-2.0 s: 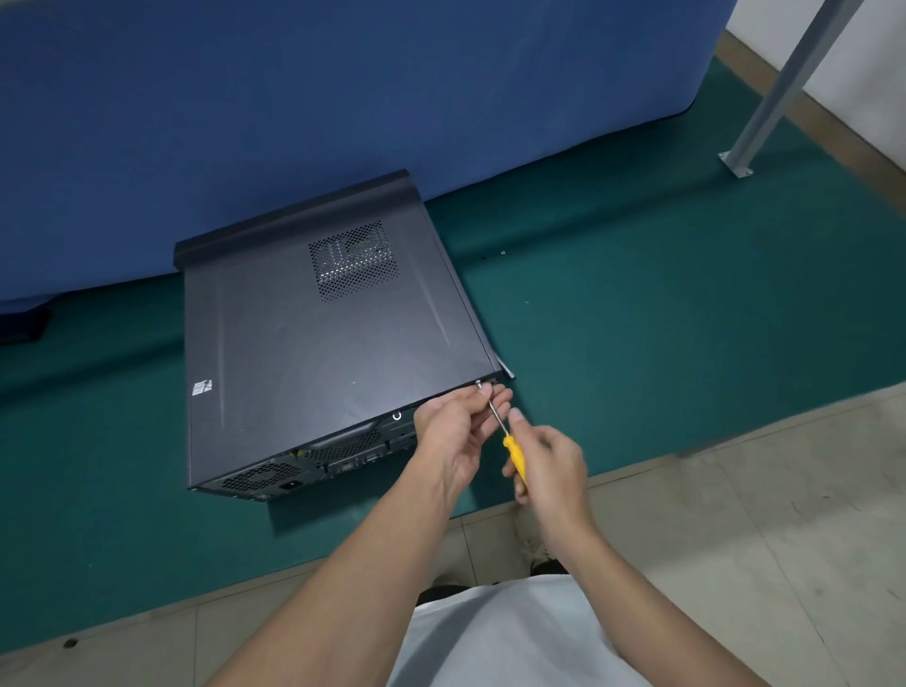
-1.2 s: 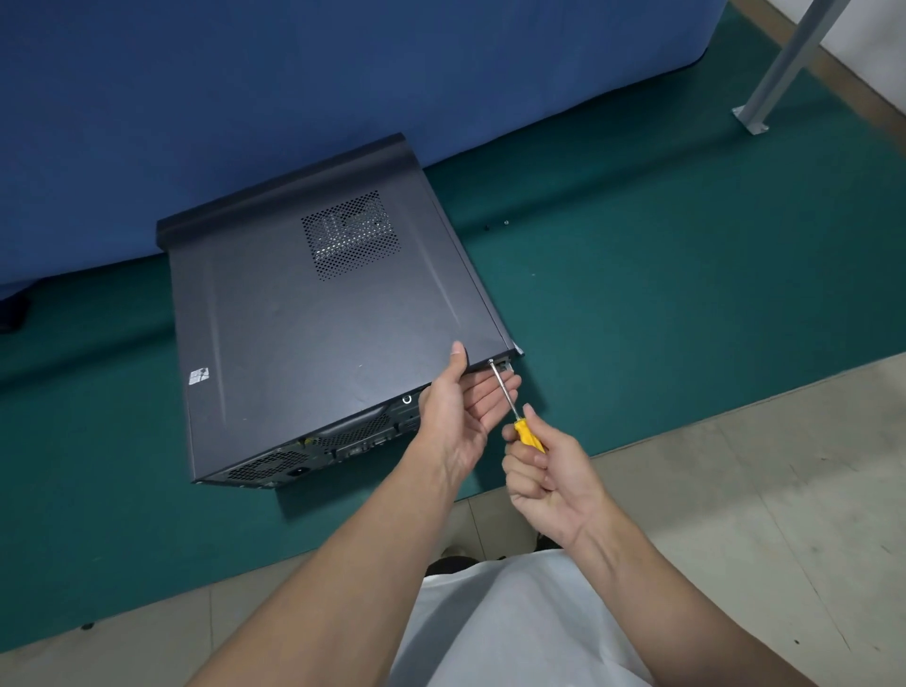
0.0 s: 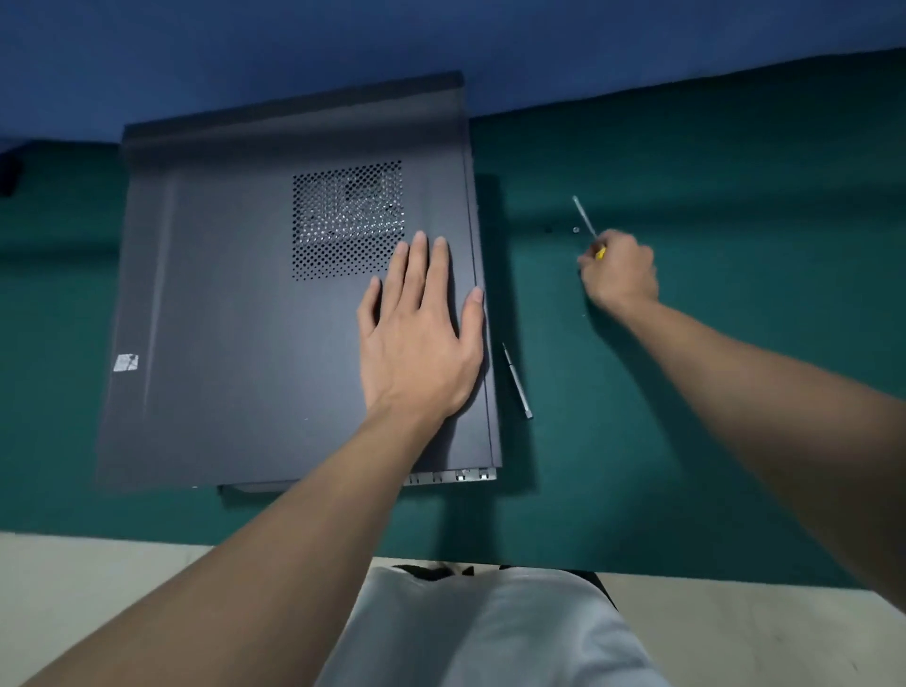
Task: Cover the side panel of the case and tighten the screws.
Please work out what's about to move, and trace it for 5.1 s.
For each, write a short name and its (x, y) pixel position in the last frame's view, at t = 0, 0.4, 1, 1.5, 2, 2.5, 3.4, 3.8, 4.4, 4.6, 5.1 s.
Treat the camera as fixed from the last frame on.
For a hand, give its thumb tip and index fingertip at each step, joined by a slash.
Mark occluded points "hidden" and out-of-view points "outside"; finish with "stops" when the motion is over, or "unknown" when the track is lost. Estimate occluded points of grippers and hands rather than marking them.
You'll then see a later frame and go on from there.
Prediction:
yellow-handled screwdriver: (599, 249) (590, 220) (589, 260) (387, 438) (232, 559) (212, 516) (220, 505) (223, 507) (218, 528) (222, 577) (214, 574)
small silver screw: (575, 228) (543, 252) (474, 305) (379, 377) (226, 492) (197, 483) hidden hidden (197, 498) stops
left hand: (470, 289)/(432, 235) (470, 289)/(434, 239) (461, 294)/(438, 251) (343, 413)/(353, 410) (178, 528)/(176, 536) (157, 505)/(169, 510) (118, 499)/(116, 489) (205, 496)/(216, 494) (196, 488)/(204, 506) (198, 488)/(214, 499) (202, 486)/(212, 500)
right hand: (585, 255)/(587, 251) (576, 230)/(576, 224) (567, 285)/(562, 272) (332, 446)/(344, 423) (178, 537)/(181, 543) (177, 502)/(177, 517) (203, 498)/(205, 494) (213, 500)/(212, 495) (197, 515)/(215, 522) (204, 567)/(207, 584) (205, 568)/(201, 594)

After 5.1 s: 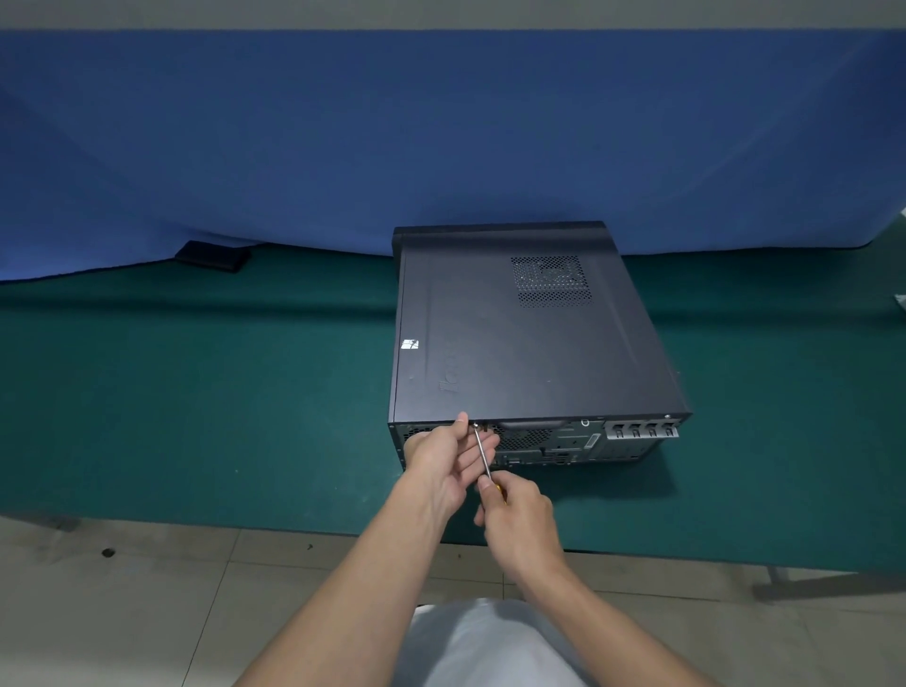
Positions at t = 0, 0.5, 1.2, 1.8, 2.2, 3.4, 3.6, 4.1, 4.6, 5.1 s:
left hand: (474, 420)/(480, 432) (474, 420)/(482, 433) (476, 426)/(486, 435) (489, 431)/(488, 434) (490, 431)/(484, 432) (493, 437)/(488, 438) (491, 433)/(490, 439) (471, 406)/(481, 434) stops

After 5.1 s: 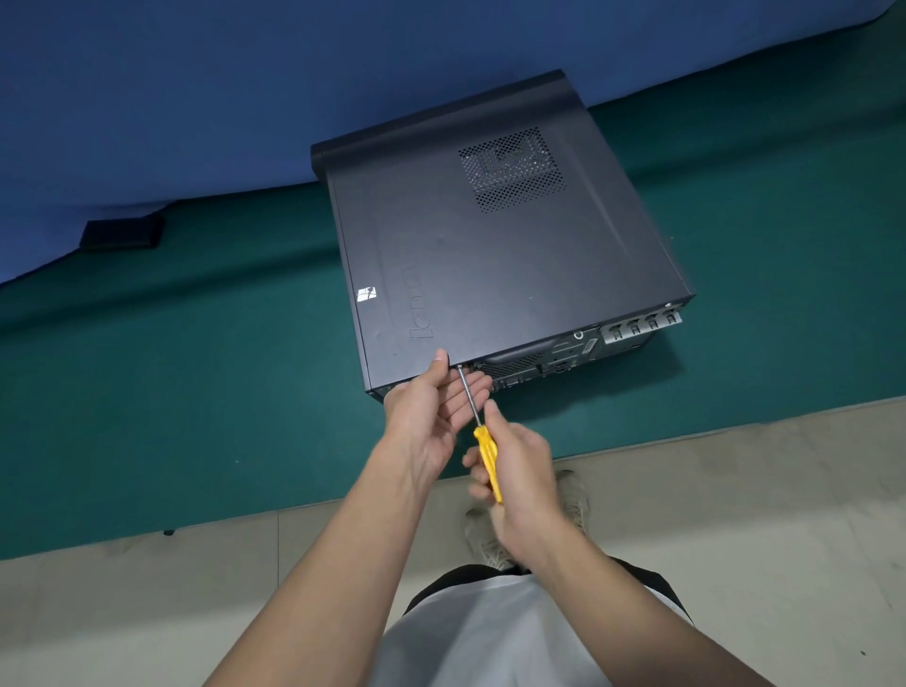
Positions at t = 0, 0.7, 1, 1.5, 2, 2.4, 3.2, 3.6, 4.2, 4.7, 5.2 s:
yellow-handled screwdriver: (481, 431) (476, 420) (475, 431) (602, 337) (697, 211) (647, 188) (629, 169) (689, 183) (722, 279) (686, 318) (670, 322)
small dark screw: hidden hidden hidden hidden (627, 177) (627, 177) (644, 188) (654, 195) (679, 280) (655, 319) (649, 320)
left hand: (454, 352)/(470, 375) (455, 354)/(471, 377) (455, 354)/(471, 377) (481, 319)/(470, 362) (606, 201)/(575, 177) (601, 175)/(568, 162) (597, 179)/(566, 164) (592, 179)/(566, 163) (609, 320)/(597, 276) (626, 318)/(646, 338) (644, 323)/(653, 318)
right hand: (487, 402)/(476, 435) (471, 421)/(459, 444) (465, 428)/(466, 444) (597, 322)/(581, 356) (672, 204)/(677, 223) (636, 188)/(645, 187) (608, 175)/(616, 177) (653, 192)/(657, 198) (675, 282)/(679, 282) (658, 316)/(656, 314) (658, 320)/(655, 315)

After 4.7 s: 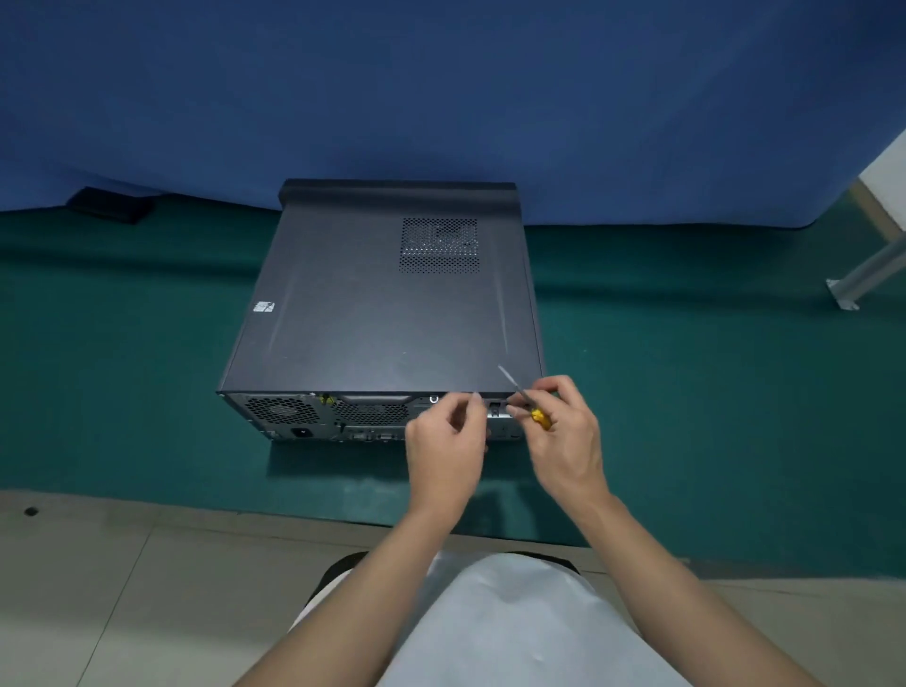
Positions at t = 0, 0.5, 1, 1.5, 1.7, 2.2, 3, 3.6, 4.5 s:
yellow-handled screwdriver: (538, 414) (527, 414) (524, 409) (538, 412) (542, 418) (536, 473) (519, 468) stops
left hand: (475, 394)/(488, 418) (501, 408)/(513, 406) (504, 412)/(515, 408) (506, 412)/(514, 410) (511, 414)/(513, 410) (509, 413)/(515, 411) (508, 413)/(510, 411) (508, 409)/(525, 412) (518, 412)/(524, 417)
right hand: (514, 404)/(514, 402) (517, 409)/(514, 403) (512, 402)/(511, 403) (512, 403)/(531, 413) (515, 408)/(534, 414) (524, 464)/(514, 478) (516, 456)/(500, 468) (517, 456)/(498, 469) (514, 448)/(501, 460)

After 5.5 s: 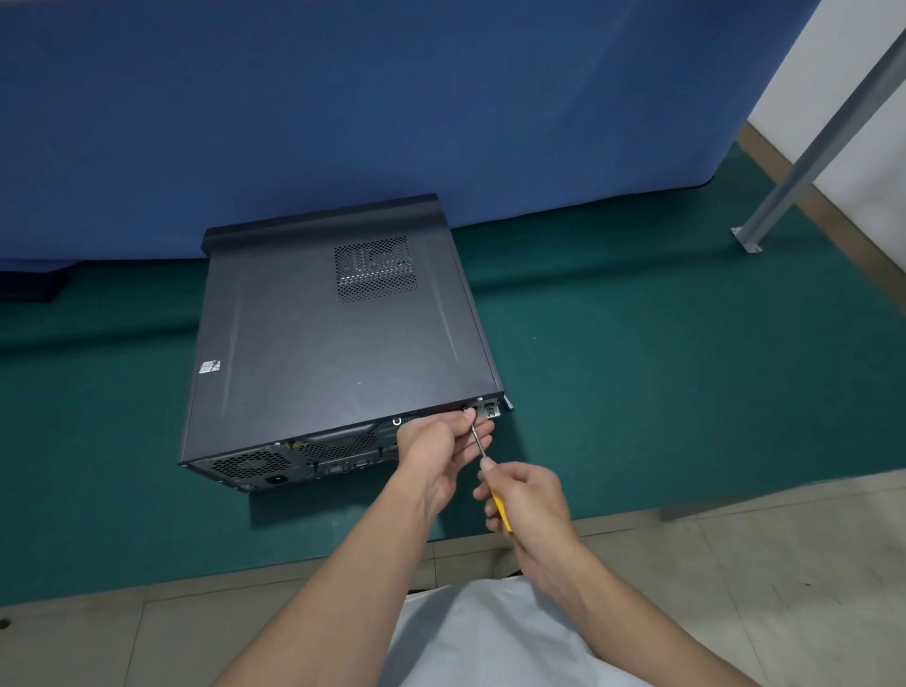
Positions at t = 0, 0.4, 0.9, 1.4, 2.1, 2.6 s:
yellow-handled screwdriver: (491, 477) (490, 469) (487, 468) (488, 466) (485, 454) (512, 452)
left hand: (477, 419)/(479, 420) (482, 418)/(482, 419) (478, 418)/(482, 419) (487, 419)/(480, 420) (449, 381)/(483, 414) (450, 383)/(465, 426)
right hand: (479, 461)/(474, 482) (479, 464)/(469, 481) (482, 455)/(464, 473) (472, 463)/(480, 493) (489, 447)/(484, 483) (512, 444)/(519, 481)

